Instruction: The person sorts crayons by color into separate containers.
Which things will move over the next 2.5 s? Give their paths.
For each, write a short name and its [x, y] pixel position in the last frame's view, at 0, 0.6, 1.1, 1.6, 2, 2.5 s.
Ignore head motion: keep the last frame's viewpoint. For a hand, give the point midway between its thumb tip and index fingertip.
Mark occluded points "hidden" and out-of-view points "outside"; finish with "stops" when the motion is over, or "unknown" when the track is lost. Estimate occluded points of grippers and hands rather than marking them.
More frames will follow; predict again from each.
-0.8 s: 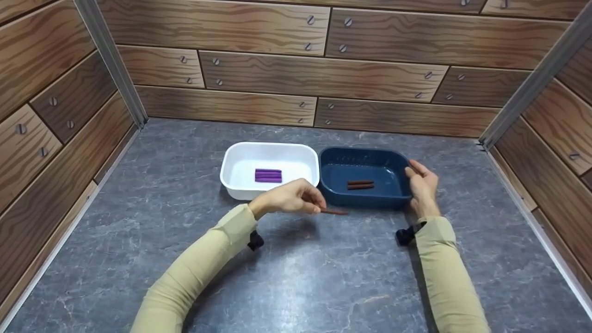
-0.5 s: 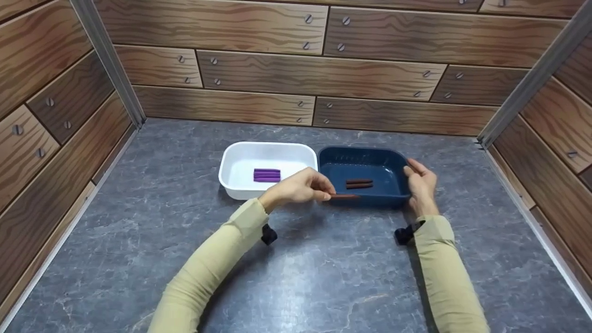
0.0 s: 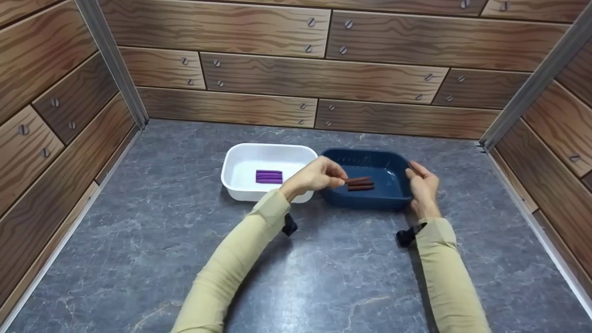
brown crayon: [357, 179] [367, 171] [367, 173] [361, 179] stops
left hand: [351, 187] [362, 178] [363, 177] [358, 180] stops

